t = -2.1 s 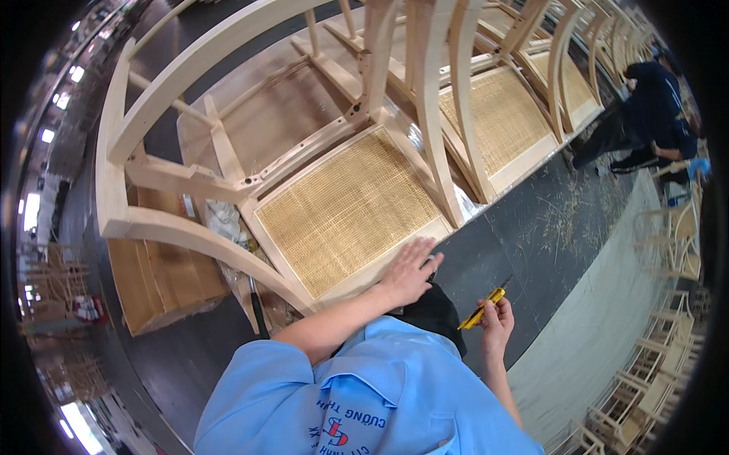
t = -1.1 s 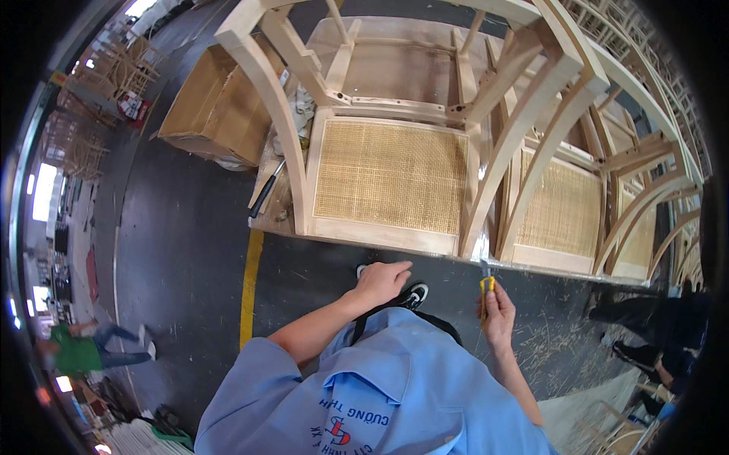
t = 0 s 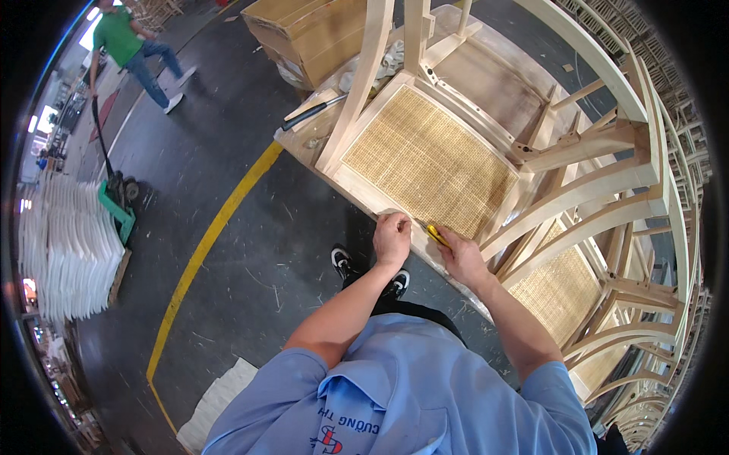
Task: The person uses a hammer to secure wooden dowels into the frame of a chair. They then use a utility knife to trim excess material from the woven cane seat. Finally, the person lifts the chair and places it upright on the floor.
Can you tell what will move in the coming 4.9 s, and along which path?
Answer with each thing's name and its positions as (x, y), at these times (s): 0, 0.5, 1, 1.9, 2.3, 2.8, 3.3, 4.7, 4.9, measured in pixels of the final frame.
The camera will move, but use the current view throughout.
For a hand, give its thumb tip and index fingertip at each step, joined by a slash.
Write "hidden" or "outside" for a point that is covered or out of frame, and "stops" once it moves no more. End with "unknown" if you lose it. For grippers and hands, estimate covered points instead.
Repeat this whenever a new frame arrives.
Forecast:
yellow utility knife: (436, 234) (437, 233) (433, 230) (462, 241) (451, 241) (451, 242) (456, 247) (440, 218) (425, 209)
left hand: (410, 220)/(406, 218) (410, 219)/(406, 217) (411, 221)/(406, 218) (417, 255)/(429, 235) (418, 257)/(429, 237) (418, 257)/(429, 236) (417, 258)/(426, 236) (383, 199)/(367, 207) (387, 198)/(367, 206)
right hand: (441, 246)/(438, 225) (442, 244)/(438, 224) (444, 242)/(438, 223) (473, 255)/(465, 233) (462, 255)/(455, 236) (462, 255)/(455, 235) (467, 257)/(459, 239) (447, 232)/(443, 209) (431, 220)/(425, 199)

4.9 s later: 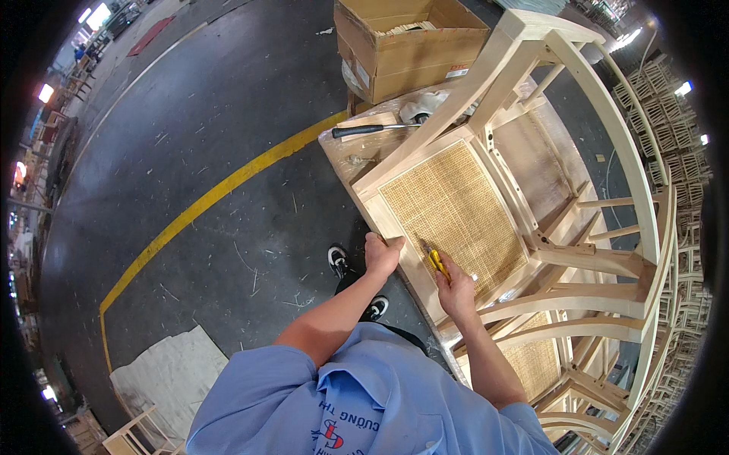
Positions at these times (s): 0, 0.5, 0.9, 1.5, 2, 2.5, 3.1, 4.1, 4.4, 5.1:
yellow utility knife: (437, 262) (429, 254) (427, 253) (426, 254) (427, 256) (430, 256) (439, 277) (426, 250) stops
left hand: (405, 236)/(382, 237) (404, 241)/(382, 238) (404, 242)/(383, 238) (403, 242)/(383, 236) (404, 242)/(384, 237) (397, 246)/(387, 234) (405, 254)/(407, 237) (401, 253)/(392, 244) (402, 254)/(393, 245) (400, 248)/(391, 243)
right hand: (440, 274)/(441, 253) (432, 264)/(430, 245) (433, 265)/(431, 245) (425, 267)/(435, 261) (427, 265)/(437, 261) (429, 264)/(438, 262) (437, 289)/(444, 286) (427, 261)/(435, 257) stops

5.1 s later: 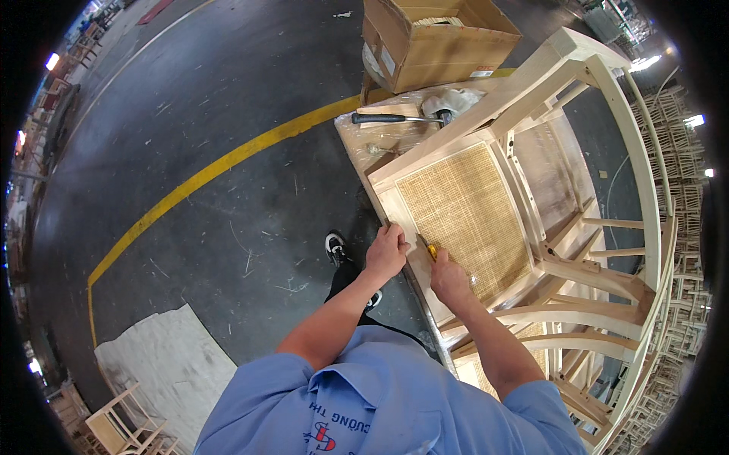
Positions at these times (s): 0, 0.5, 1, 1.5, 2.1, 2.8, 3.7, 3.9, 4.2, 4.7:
yellow utility knife: (433, 251) (439, 252) (461, 314) (450, 270) (423, 260) (418, 258) stops
left hand: (408, 244)/(400, 239) (412, 244)/(403, 236) (413, 249)/(418, 231) (416, 232)/(397, 226) (409, 244)/(400, 234) (412, 250)/(397, 232) stops
right hand: (432, 263)/(441, 261) (439, 264)/(447, 261) (455, 322)/(463, 323) (445, 279)/(454, 280) (423, 275)/(434, 252) (417, 274)/(428, 250) stops

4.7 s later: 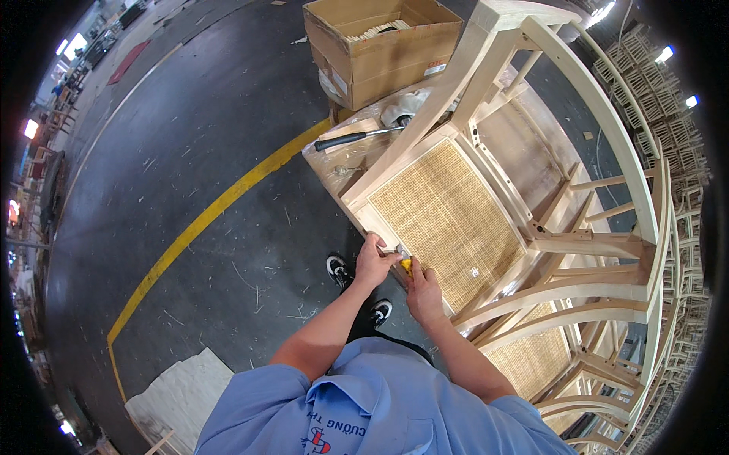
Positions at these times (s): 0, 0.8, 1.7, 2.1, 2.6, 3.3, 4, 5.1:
yellow utility knife: (407, 265) (419, 281) (420, 269) (412, 277) (389, 274) (378, 264) stops
left hand: (401, 255)/(381, 243) (397, 260)/(399, 243) (397, 260)/(401, 245) (389, 256)/(391, 250) (385, 262)/(385, 262) (385, 254)/(379, 255) stops
right hand: (408, 280)/(416, 256) (421, 292)/(422, 275) (421, 279)/(425, 261) (412, 290)/(422, 269) (378, 283)/(401, 274) (366, 268)/(389, 266) stops

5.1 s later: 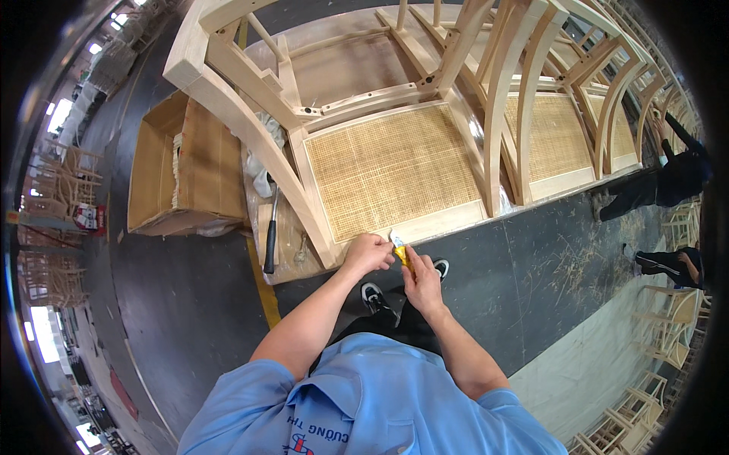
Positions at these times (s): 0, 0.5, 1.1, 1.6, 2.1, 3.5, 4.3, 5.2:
yellow utility knife: (402, 254) (403, 252) (404, 251) (407, 249) (404, 249) (424, 265) (388, 269) (365, 248)
left hand: (393, 243)/(392, 251) (396, 243)/(393, 251) (397, 243)/(392, 251) (399, 243)/(392, 252) (399, 242)/(392, 253) (386, 233)/(375, 224) (390, 227)/(384, 220) (380, 220)/(376, 215)
right hand: (405, 267)/(409, 244) (406, 264)/(408, 242) (408, 264)/(408, 241) (412, 260)/(411, 238) (409, 262)/(409, 240) (432, 266)/(422, 261) (385, 261)/(388, 263) (364, 244)/(367, 251)

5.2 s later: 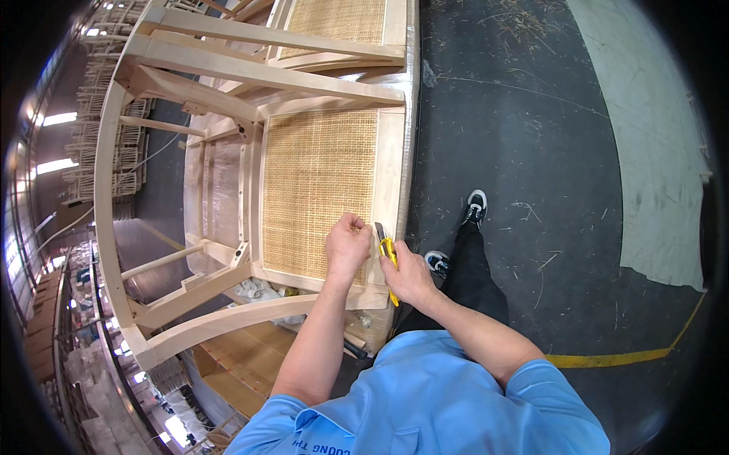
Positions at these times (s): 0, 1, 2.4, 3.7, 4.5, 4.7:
yellow utility knife: (388, 257) (386, 255) (413, 258) (463, 256) (475, 258) (482, 240)
left hand: (368, 228)/(363, 229) (397, 306)/(395, 295) (382, 258)/(367, 226) (384, 243)/(380, 238) (418, 257)/(406, 261) (399, 231)/(388, 218)
right hand: (382, 257)/(394, 255) (380, 257)/(394, 255) (407, 251)/(417, 254) (458, 247)/(460, 252) (473, 245)/(473, 250) (477, 230)/(477, 234)

